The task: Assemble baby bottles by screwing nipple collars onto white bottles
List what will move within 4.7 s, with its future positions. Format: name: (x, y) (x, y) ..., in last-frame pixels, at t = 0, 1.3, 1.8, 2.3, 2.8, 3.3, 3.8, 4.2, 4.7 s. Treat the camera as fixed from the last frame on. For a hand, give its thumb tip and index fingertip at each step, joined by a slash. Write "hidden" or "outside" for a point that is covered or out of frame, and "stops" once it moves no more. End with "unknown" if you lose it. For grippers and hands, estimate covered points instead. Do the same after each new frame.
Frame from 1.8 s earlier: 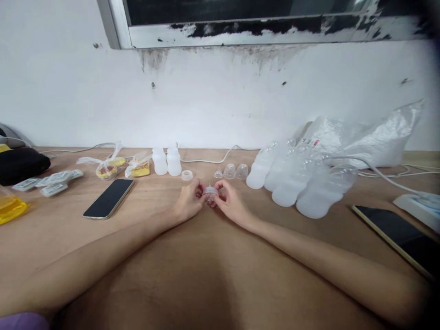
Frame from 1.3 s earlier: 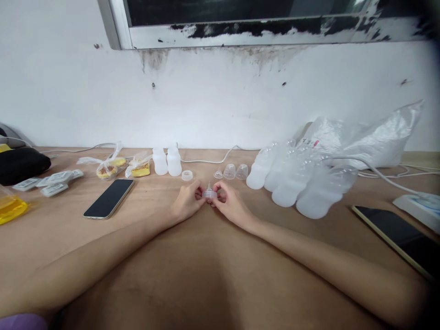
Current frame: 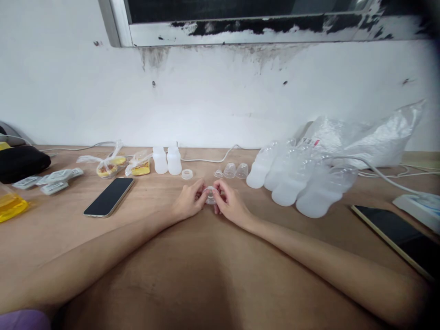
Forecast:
white plastic baby bottle: (174, 160) (195, 186) (192, 185) (199, 192) (201, 195) stops
screw collar with clear nipple: (210, 194) (227, 187) (226, 188) (225, 188) (222, 194) stops
left hand: (210, 191)/(207, 195) (202, 191)/(197, 168) (198, 199)/(194, 172) (198, 203)/(199, 184) (201, 206)/(203, 186) (197, 200)/(201, 187) (198, 200)/(202, 189) (200, 206)/(202, 181) (201, 204)/(198, 190)
right hand: (211, 191)/(214, 194) (227, 195)/(223, 181) (227, 196)/(224, 180) (225, 198)/(225, 181) (222, 205)/(220, 186) (221, 203)/(221, 189) (221, 205)/(219, 188) (221, 204)/(220, 190) (220, 204)/(220, 192)

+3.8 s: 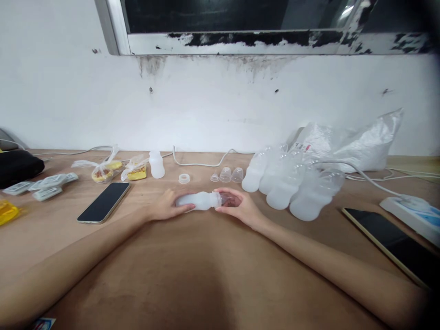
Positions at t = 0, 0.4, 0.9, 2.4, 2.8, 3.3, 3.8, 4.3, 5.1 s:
white plastic baby bottle: (197, 201) (197, 201) (197, 201) (199, 203) (199, 202) (202, 203) (190, 185) (185, 185) (194, 194)
screw collar with clear nipple: (218, 199) (217, 199) (216, 200) (216, 202) (215, 201) (216, 202) (201, 177) (198, 179) (212, 191)
clear dome bottle cap: (225, 174) (225, 174) (225, 174) (225, 174) (225, 174) (225, 174) (224, 175) (226, 181) (220, 189)
left hand: (194, 204)/(198, 194) (196, 211)/(197, 186) (197, 209)/(193, 194) (197, 212)/(196, 198) (201, 213)/(203, 191) (205, 214)/(197, 198) (195, 194)/(188, 182) (189, 193)/(187, 175) (198, 204)/(197, 183)
right hand: (217, 210)/(214, 192) (216, 208)/(215, 195) (215, 209)/(215, 196) (213, 210)/(213, 199) (215, 211)/(213, 196) (214, 210)/(213, 195) (226, 178)/(225, 170) (229, 183)/(230, 174) (222, 196)/(219, 181)

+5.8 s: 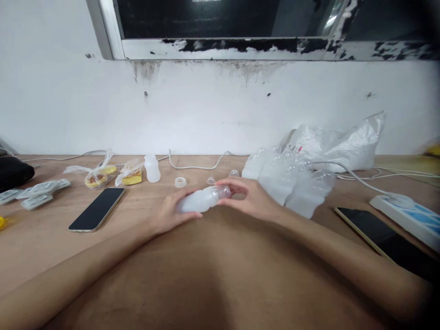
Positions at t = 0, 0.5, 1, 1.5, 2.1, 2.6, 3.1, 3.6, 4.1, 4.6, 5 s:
white plastic baby bottle: (197, 202) (251, 186) (256, 188) (254, 191) stops
screw collar with clear nipple: (214, 194) (262, 168) (266, 169) hidden hidden hidden hidden hidden hidden hidden hidden
clear dome bottle cap: (222, 192) (267, 162) (272, 164) (269, 166) (266, 168) stops
white screw collar ring: (180, 182) (180, 182) (180, 182) (180, 182) (180, 182) (180, 182) (181, 182) (198, 189) (199, 193) (201, 196) (200, 201)
clear silicone nipple: (210, 181) (210, 181) (210, 181) (210, 181) (210, 181) (210, 181) (210, 181) (211, 183) (201, 193) (201, 194) (200, 201)
left hand: (200, 217)/(198, 189) (199, 214)/(199, 187) (200, 214)/(201, 189) (201, 222)/(206, 195) unknown
right hand: (221, 203)/(214, 186) (257, 170)/(265, 165) (261, 170)/(268, 162) (231, 187)/(229, 166) (205, 235)/(203, 207) (207, 238)/(203, 209) (207, 183)/(211, 178) (211, 186)/(207, 179) (208, 196)/(195, 185) (202, 192)/(200, 188) (200, 195)/(199, 195)

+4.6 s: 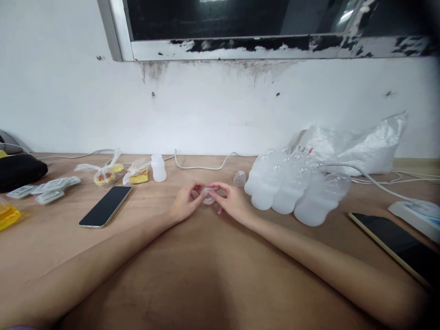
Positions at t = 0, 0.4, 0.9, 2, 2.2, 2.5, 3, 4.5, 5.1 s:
left hand: (208, 194)/(207, 189) (207, 197)/(204, 199) (209, 199)/(204, 195) (199, 201)/(201, 200) (200, 201)/(203, 200) (201, 203)/(200, 202) (206, 195)/(202, 193) (206, 197)/(200, 195) (179, 175)/(175, 154)
right hand: (209, 192)/(206, 188) (206, 196)/(205, 195) (208, 196)/(212, 193) (212, 201)/(211, 200) (213, 201)/(211, 199) (213, 202)/(211, 201) (209, 195)/(209, 189) (206, 198)/(211, 194) (210, 191)/(207, 188)

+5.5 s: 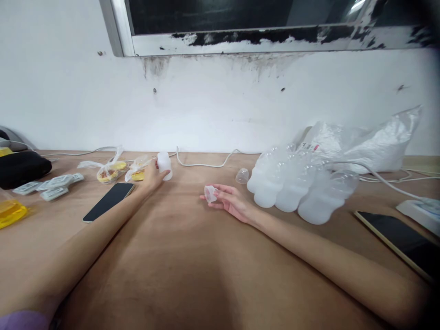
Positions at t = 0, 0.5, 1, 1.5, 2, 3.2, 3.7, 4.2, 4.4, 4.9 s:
white plastic baby bottle: (164, 166) (201, 187) (202, 190) (197, 194) (204, 193) (201, 190) (206, 189) (191, 176) (192, 176) (198, 187)
clear dome bottle cap: (242, 176) (242, 176) (242, 176) (242, 176) (242, 176) (242, 176) (242, 176) (221, 184) (214, 186) (227, 183)
white screw collar ring: (210, 193) (222, 185) (219, 188) (215, 192) (221, 194) (215, 189) (216, 187) (203, 173) (202, 171) (211, 185)
clear silicone nipple: (214, 192) (227, 185) (226, 189) (221, 192) hidden (221, 189) (222, 188) (207, 170) (207, 168) (216, 183)
left hand: (170, 171)/(162, 160) (200, 196)/(199, 183) (200, 199)/(201, 186) (197, 194)/(198, 191) (202, 201)/(206, 184) (203, 202)/(207, 179) (201, 195)/(205, 178) (191, 184)/(189, 168) (192, 184)/(189, 167) (201, 197)/(200, 180)
right hand: (214, 191)/(209, 187) (224, 191)/(222, 178) (221, 195)/(218, 181) (219, 200)/(213, 187) (222, 182)/(220, 202) (215, 198)/(214, 185) (213, 195)/(214, 183) (227, 180)/(225, 172) (218, 191)/(213, 183) (224, 189)/(226, 176)

